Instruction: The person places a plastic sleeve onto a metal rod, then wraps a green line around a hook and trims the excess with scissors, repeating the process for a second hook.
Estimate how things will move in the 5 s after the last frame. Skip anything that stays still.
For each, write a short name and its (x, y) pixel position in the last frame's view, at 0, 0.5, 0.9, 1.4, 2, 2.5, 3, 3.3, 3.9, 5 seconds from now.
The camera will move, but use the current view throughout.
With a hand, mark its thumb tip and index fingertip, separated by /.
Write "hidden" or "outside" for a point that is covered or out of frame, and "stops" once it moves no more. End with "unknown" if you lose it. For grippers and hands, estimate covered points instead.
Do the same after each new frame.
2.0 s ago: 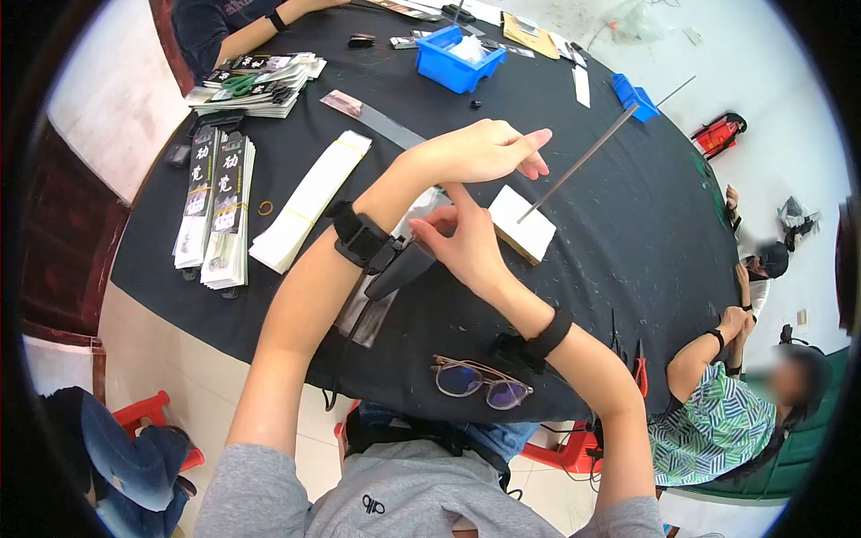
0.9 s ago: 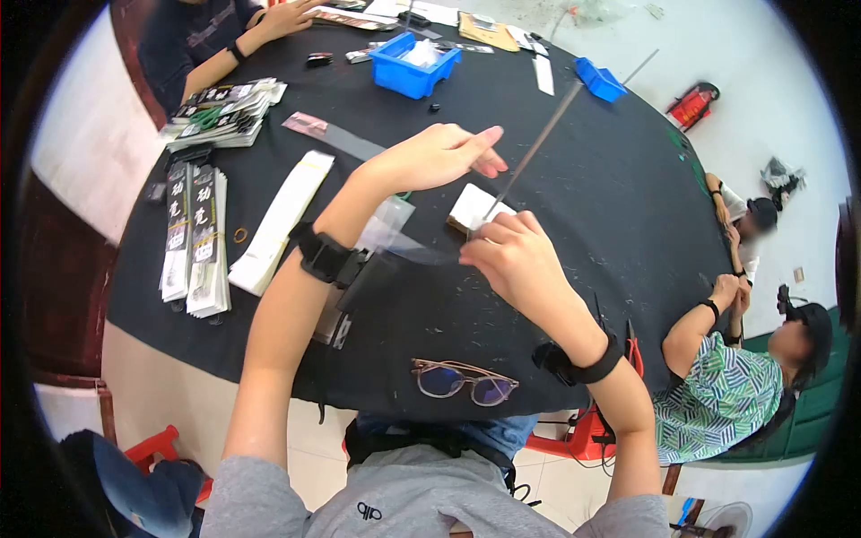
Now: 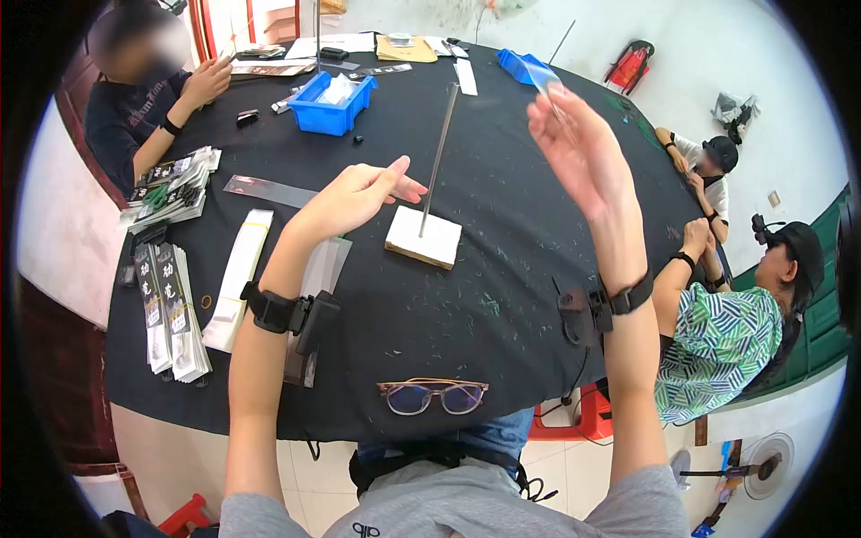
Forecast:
clear plastic sleeve: (545, 83) (490, 62) (463, 49) (448, 86) (441, 138) (459, 148) (357, 23) (331, 92) (309, 182) (346, 202)
left hand: (406, 159)/(417, 192) (407, 161)/(418, 193) (405, 160)/(417, 192) (387, 149)/(412, 190) (381, 143)/(395, 145) (445, 96)/(442, 87) outside (186, 5)/(168, 7) (319, 176)/(309, 174) (369, 112)/(371, 73)
right hand: (565, 93)/(552, 91) (499, 40)/(498, 30) (466, 32)/(473, 23) (457, 86)/(461, 69) (426, 200)/(426, 192) (513, 222)/(526, 182) (744, 401)/(738, 387) (709, 393)/(702, 380) (757, 416)/(756, 414) (627, 278)/(626, 265)

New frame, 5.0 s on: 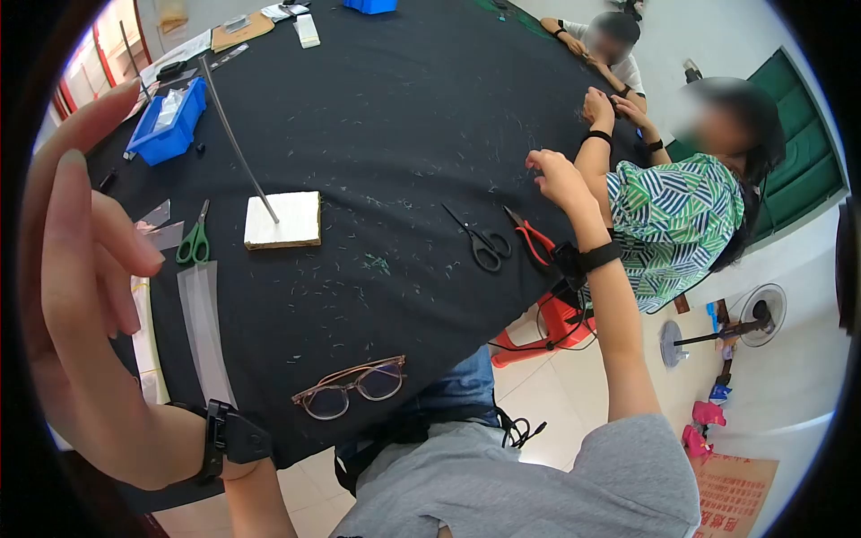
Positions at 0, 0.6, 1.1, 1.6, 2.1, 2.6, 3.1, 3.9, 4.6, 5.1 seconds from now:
fishing hooks with green line: hidden hidden (481, 196) (426, 270) (420, 261) (426, 276) (419, 240) (420, 245) (418, 246) (425, 251)
left hand: (69, 198)/(80, 139) (104, 188)/(118, 137) (361, 177)/(387, 172) (408, 270)/(420, 264) (406, 278)/(410, 276) (409, 281)/(413, 277) (404, 255)/(413, 257) (399, 248)/(417, 244) (401, 257)/(415, 256) (404, 265)/(411, 259)
right hand: (537, 179)/(531, 165) (519, 179)/(520, 171) (484, 205)/(482, 199) (438, 275)/(434, 265) (431, 271)/(425, 259) (442, 251)/(431, 231) (444, 216)/(447, 201) (427, 272)/(439, 258) (425, 267)/(431, 255) (440, 259)/(444, 250)

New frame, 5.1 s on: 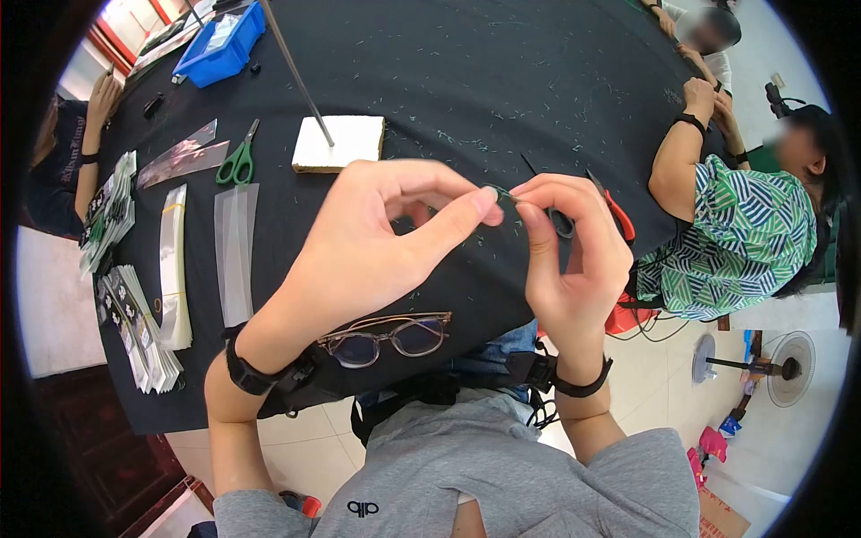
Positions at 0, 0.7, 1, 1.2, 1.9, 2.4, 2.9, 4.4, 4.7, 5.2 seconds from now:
fishing hooks with green line: (506, 195) (528, 215) (547, 195) (520, 231) (518, 241) (526, 242) (532, 233) (530, 223) stops
left hand: (478, 207)/(487, 202) (485, 186)/(493, 204) (468, 269)/(457, 290) (409, 419)/(424, 414) (487, 244)/(485, 239) (508, 244)/(510, 244) (508, 238)/(510, 234) (505, 249)/(513, 240) (481, 239)/(500, 224) (494, 246)/(512, 228)
right hand: (522, 209)/(531, 199) (541, 221)/(548, 210) (620, 158)/(623, 156) (564, 179)/(571, 171) (529, 240)/(539, 232) (531, 248)/(544, 234) (534, 237)/(551, 222) (534, 242)/(551, 228) (521, 246)/(556, 207) (526, 237)/(545, 210)

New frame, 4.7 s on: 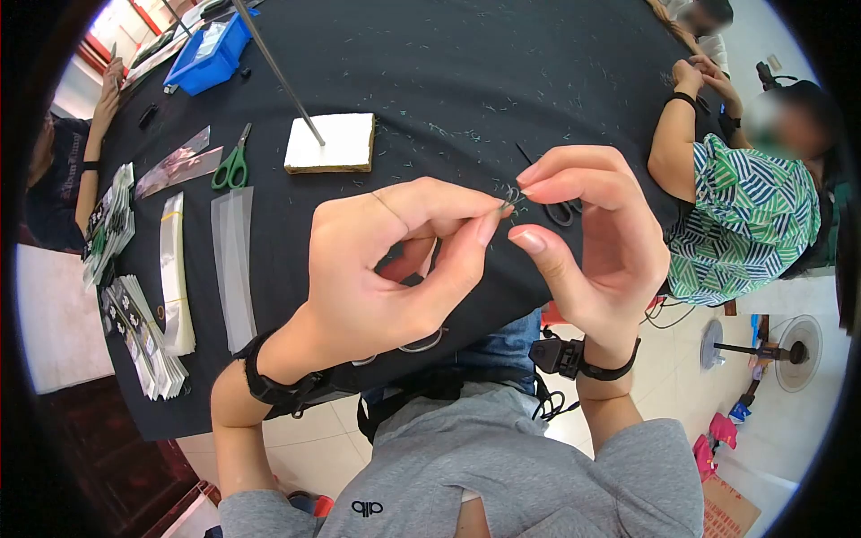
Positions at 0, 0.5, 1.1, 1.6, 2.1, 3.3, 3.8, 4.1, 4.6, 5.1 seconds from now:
fishing hooks with green line: (510, 200) (511, 201) (511, 203) (512, 203) (479, 177) (495, 204) (484, 195) (469, 184) (482, 194) (477, 181)
red-handled pliers: (606, 189) (606, 189) (606, 189) (606, 189) (606, 189) (525, 222) (526, 221) (616, 165) (587, 181) (587, 181)
black scissors: (552, 198) (552, 198) (552, 198) (552, 198) (552, 198) (552, 198) (552, 198) (552, 198) (552, 198) (559, 153)
left hand: (463, 226)/(482, 209) (476, 232)/(492, 213) (465, 222)/(486, 202) (473, 230)/(492, 213) (459, 190)/(471, 186) (476, 219)/(482, 214) (466, 214)/(473, 212) (458, 194)/(465, 197) (468, 208)/(475, 210) (464, 194)/(471, 194)
right hand: (504, 231)/(537, 188) (509, 222)/(526, 192) (507, 224)/(542, 189) (499, 220)/(524, 199) (605, 205)/(622, 197) (518, 277)/(533, 261) (530, 265)/(542, 261) (612, 188)/(622, 195) (562, 212)/(572, 197) (582, 186)/(573, 174)

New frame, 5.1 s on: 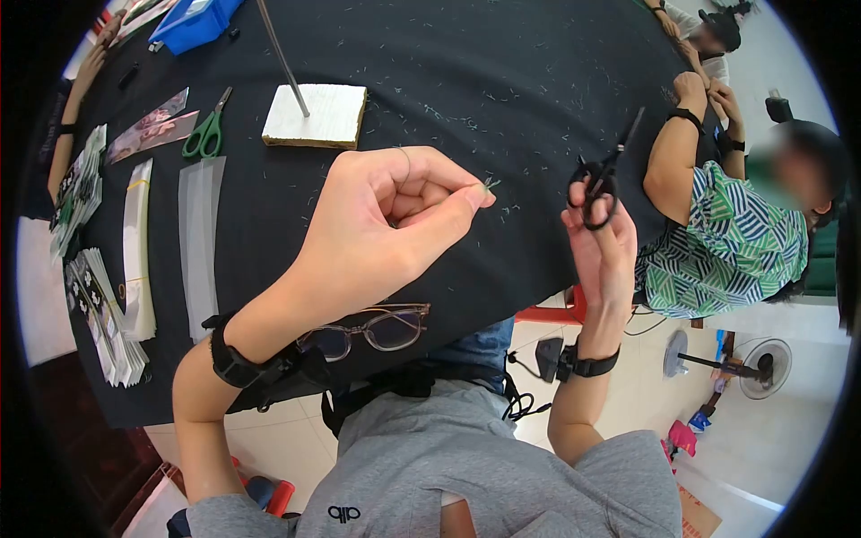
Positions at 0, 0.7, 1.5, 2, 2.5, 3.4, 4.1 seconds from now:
fishing hooks with green line: (490, 184) (489, 190) (491, 197) (488, 198) (492, 206) (520, 226) (528, 241)
black scissors: (603, 175) (561, 218) (510, 213) (519, 219) (527, 232) (536, 200) (509, 208)
left hand: (474, 198)/(480, 197) (474, 204)/(480, 203) (469, 222)/(478, 211) (467, 221)/(479, 213) (471, 232)/(479, 226) (490, 240)/(495, 239) (500, 259)/(510, 254)
right hand: (589, 199)/(580, 184) (494, 288)/(540, 187) (471, 266)/(528, 212) (484, 261)/(541, 231) (487, 260)/(547, 243) (562, 216)/(560, 196) (540, 258)/(540, 228)

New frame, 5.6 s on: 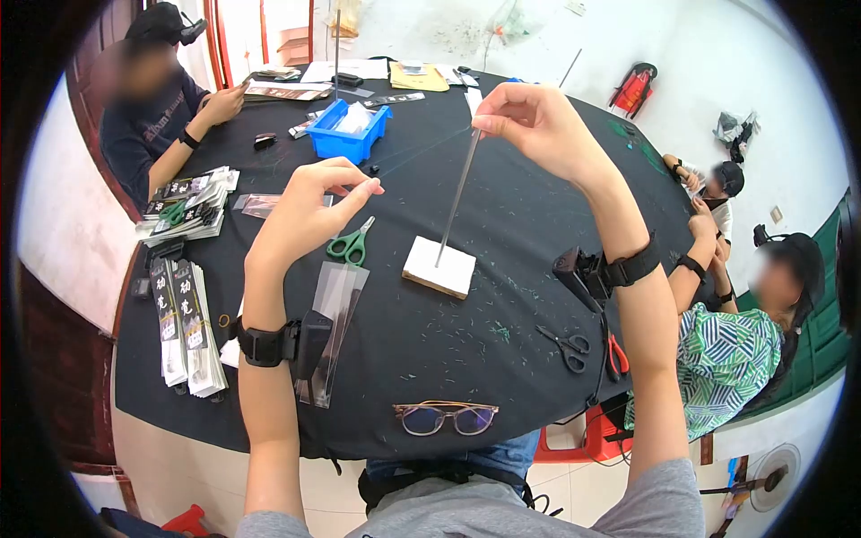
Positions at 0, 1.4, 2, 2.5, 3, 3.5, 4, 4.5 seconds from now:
clear plastic sleeve: hidden hidden (320, 292) (317, 293) (325, 287) (510, 270) (541, 168) (522, 114)
left hand: (374, 186)/(377, 190) (428, 207)/(440, 212) (445, 215)/(437, 240) (447, 221)/(435, 246) (446, 216)/(432, 244) (445, 221)/(439, 228) (446, 220)/(442, 224) (445, 221)/(444, 223)
right hand: (475, 120)/(478, 123) (484, 179)/(503, 185) (351, 310)/(324, 280) (341, 303)/(317, 283) (356, 307)/(352, 291) (526, 237)/(517, 229) (551, 172)/(534, 177) (535, 103)/(520, 96)

